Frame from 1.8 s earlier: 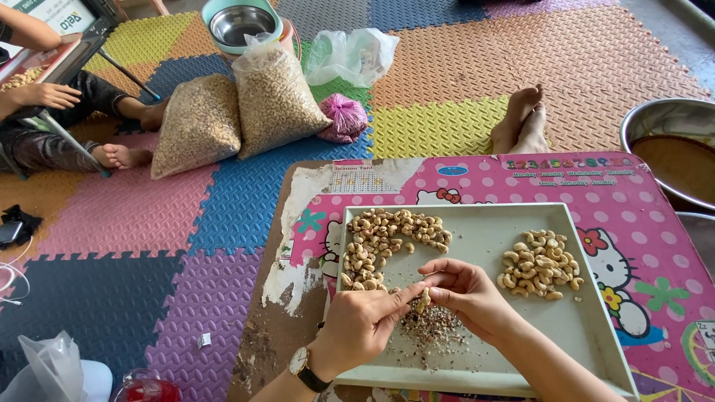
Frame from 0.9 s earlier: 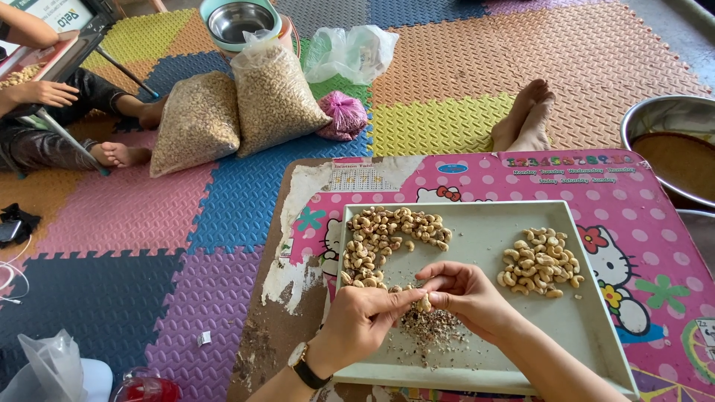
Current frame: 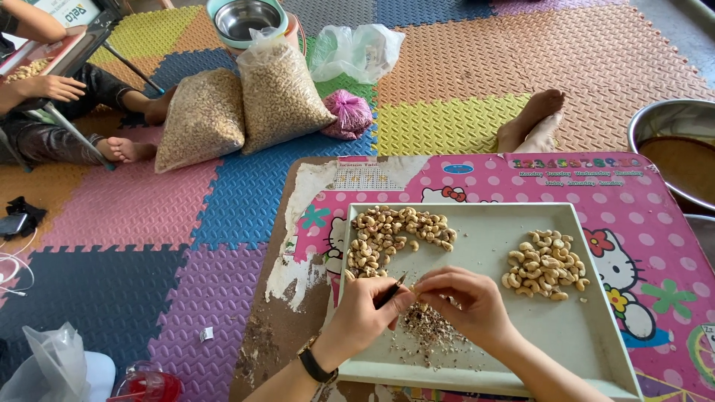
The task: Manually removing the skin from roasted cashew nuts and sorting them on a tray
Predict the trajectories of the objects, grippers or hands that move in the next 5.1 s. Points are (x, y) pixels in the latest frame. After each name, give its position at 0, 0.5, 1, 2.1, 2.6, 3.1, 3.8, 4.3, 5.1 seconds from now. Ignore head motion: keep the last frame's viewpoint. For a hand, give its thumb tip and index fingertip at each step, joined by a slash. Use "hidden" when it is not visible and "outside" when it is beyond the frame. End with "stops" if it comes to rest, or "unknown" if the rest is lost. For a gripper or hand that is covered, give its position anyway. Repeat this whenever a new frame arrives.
small black-handled knife: (390, 293) (392, 292) (385, 291) (358, 273) (351, 259) (350, 258) (381, 284) (393, 304) (401, 300)
left hand: (417, 301)/(409, 310) (411, 307)/(404, 300) (410, 301)/(411, 305) (376, 266)/(373, 260) (369, 258)/(363, 246) (353, 257)/(365, 269) (385, 286)/(393, 276) (405, 305)/(422, 281) (408, 309)/(427, 280)
right hand: (425, 302)/(419, 292) (421, 307)/(412, 286) (417, 311)/(413, 284) (552, 272)/(552, 263) (428, 271)/(418, 263) (383, 264)/(388, 265) (426, 288)/(414, 277) (426, 300)/(415, 289) (432, 301)/(423, 289)

